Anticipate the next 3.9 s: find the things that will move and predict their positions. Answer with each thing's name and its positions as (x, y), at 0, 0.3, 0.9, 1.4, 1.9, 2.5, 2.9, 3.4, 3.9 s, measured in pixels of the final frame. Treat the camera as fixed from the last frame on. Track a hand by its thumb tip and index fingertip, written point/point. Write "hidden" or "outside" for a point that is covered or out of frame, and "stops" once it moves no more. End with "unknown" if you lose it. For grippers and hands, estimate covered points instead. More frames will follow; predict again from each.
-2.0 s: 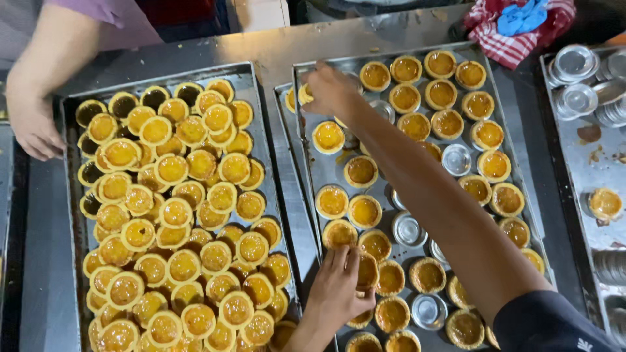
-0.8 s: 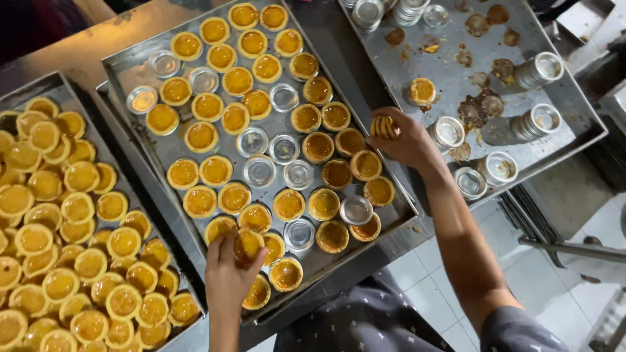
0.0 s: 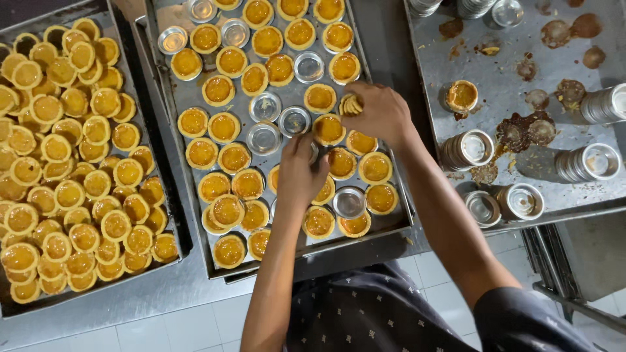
stack of egg tarts: (351, 105) (376, 115) (337, 67) (339, 84) (327, 76) (110, 159) (106, 186) (28, 204) (20, 187)
small stack of egg tarts: hidden (330, 126) (309, 115) (327, 101) (256, 127) (46, 206) (63, 202) (5, 229) outside
left hand: (327, 162)/(315, 135) (339, 141)/(320, 108) (320, 118)/(301, 107) (334, 115)/(315, 86) (237, 114)/(251, 103) (58, 208)/(60, 192) (74, 217)/(57, 184) (24, 244)/outside outside
right hand: (342, 125)/(346, 99) (367, 118)/(366, 95) (344, 84)/(331, 52) (351, 89)/(337, 75) (316, 72)/(310, 59) (107, 178)/(101, 144) (113, 205)/(97, 170) (26, 229)/(28, 188) (24, 217)/(18, 178)

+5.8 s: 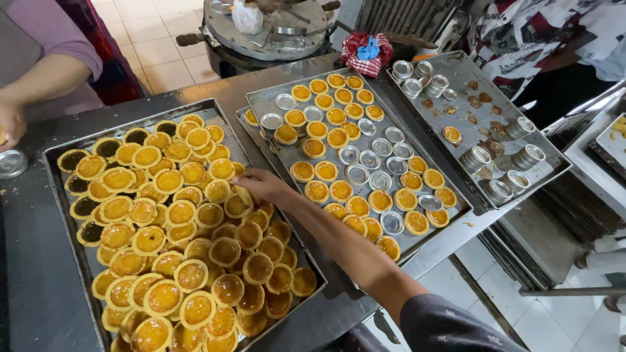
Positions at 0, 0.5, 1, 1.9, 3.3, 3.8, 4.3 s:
stack of egg tarts: (241, 198) (242, 195) (235, 186) (215, 177) (235, 178) (239, 180) (252, 199)
right hand: (220, 181)/(227, 183) (230, 178)/(236, 177) (229, 197)/(216, 178) (211, 206)/(207, 173) (236, 189)/(226, 167) (237, 183)/(240, 172) (256, 217)/(239, 186)

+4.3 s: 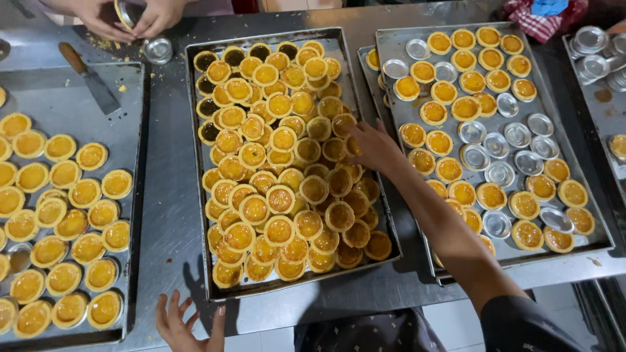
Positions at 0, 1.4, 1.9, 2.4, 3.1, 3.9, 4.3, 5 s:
stack of egg tarts: hidden hidden hidden hidden (522, 135) (492, 61) (455, 65) (483, 65)
right hand: (351, 164)/(345, 127) (483, 211)/(482, 179) (542, 128)/(542, 114) (489, 89)/(483, 66) (530, 136)/(510, 120) (488, 74)/(479, 54) (457, 77)/(446, 54) (478, 69)/(464, 70)

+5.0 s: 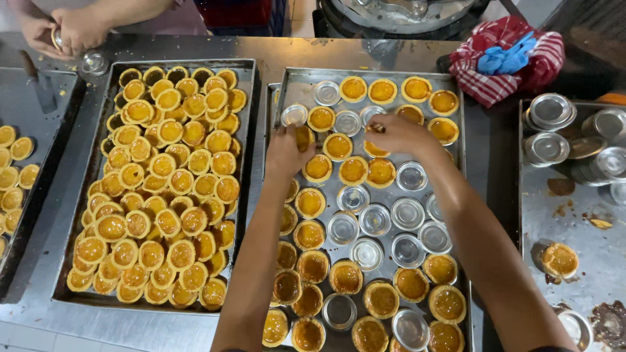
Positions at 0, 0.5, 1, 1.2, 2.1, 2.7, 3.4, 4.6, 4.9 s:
stack of egg tarts: (377, 130) (310, 122) (318, 133) (328, 159) (420, 212) (413, 289) (404, 281) (436, 303) (437, 302)
small stack of egg tarts: (302, 138) (274, 171) (273, 235) (279, 228) (339, 255) (385, 310) (386, 304) (340, 280) (349, 278)
left hand: (313, 148)/(292, 126) (289, 180)/(264, 154) (269, 240)/(269, 209) (286, 230)/(281, 206) (358, 260)/(349, 240) (385, 326)/(385, 295) (379, 322)/(387, 291) (344, 300)/(340, 270) (346, 297)/(348, 265)
right hand: (359, 135)/(364, 130) (307, 133)/(308, 114) (309, 144)/(316, 122) (316, 167)/(326, 152) (406, 228)/(412, 203) (416, 315)/(401, 280) (400, 297)/(391, 267) (422, 320)/(437, 285) (424, 313)/(433, 283)

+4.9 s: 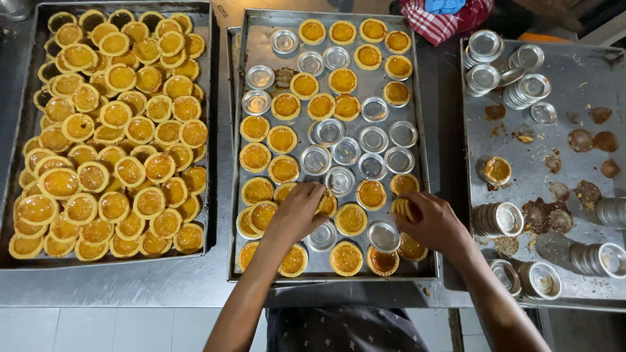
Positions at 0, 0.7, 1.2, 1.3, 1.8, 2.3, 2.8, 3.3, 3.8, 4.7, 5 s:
stack of egg tarts: (403, 209) (400, 213) (393, 216) (391, 220) (386, 226) (418, 207) (404, 184) (400, 192) stops
small stack of egg tarts: (324, 203) (331, 200) (346, 220) (351, 225) (346, 230) (332, 227) (260, 222) (273, 206) (287, 167) (289, 168) (285, 138)
small metal tart tin: hidden hidden (378, 225) (374, 225) (368, 231) (344, 218) (334, 215) stops
left hand: (322, 222)/(322, 191) (335, 211)/(329, 189) (372, 238)/(357, 204) (381, 247)/(365, 210) (374, 251)/(359, 212) (350, 234)/(338, 212) (280, 216)/(265, 203) (288, 208)/(274, 191) (297, 178)/(278, 155) (298, 177)/(284, 152) (285, 153)/(282, 127)
right hand: (393, 220)/(399, 196) (390, 230)/(390, 200) (382, 225)/(375, 203) (379, 227)/(372, 203) (374, 239)/(369, 210) (429, 198)/(411, 181) (402, 202)/(399, 174) (395, 206)/(393, 181) stops

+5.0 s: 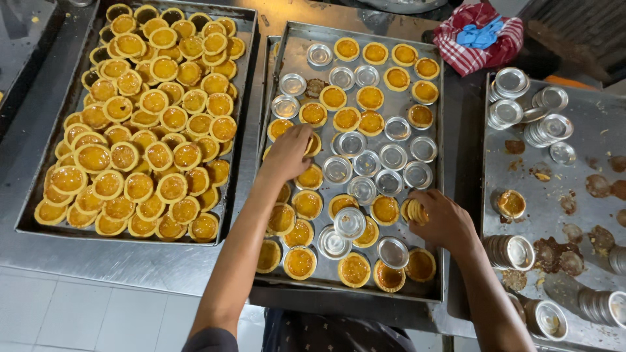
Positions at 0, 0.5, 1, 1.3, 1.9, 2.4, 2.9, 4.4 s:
stack of egg tarts: (416, 211) (426, 213) (424, 215) (424, 217) (433, 212) (421, 191) (238, 129) (115, 82)
small stack of egg tarts: (310, 145) (306, 141) (313, 146) (316, 151) (298, 133) (256, 202) (128, 168) (21, 124)
left hand: (309, 159)/(309, 134) (320, 151)/(308, 131) (316, 163)/(316, 139) (315, 162)/(319, 136) (305, 140)/(309, 121) (234, 193)/(257, 180) (117, 161)/(120, 150) (40, 127)/(13, 92)
right hand: (411, 224)/(411, 199) (416, 226)/(417, 196) (415, 228)/(416, 198) (415, 230)/(416, 200) (419, 227)/(424, 194) (439, 170)/(405, 176) (235, 140)/(231, 111) (108, 96)/(111, 70)

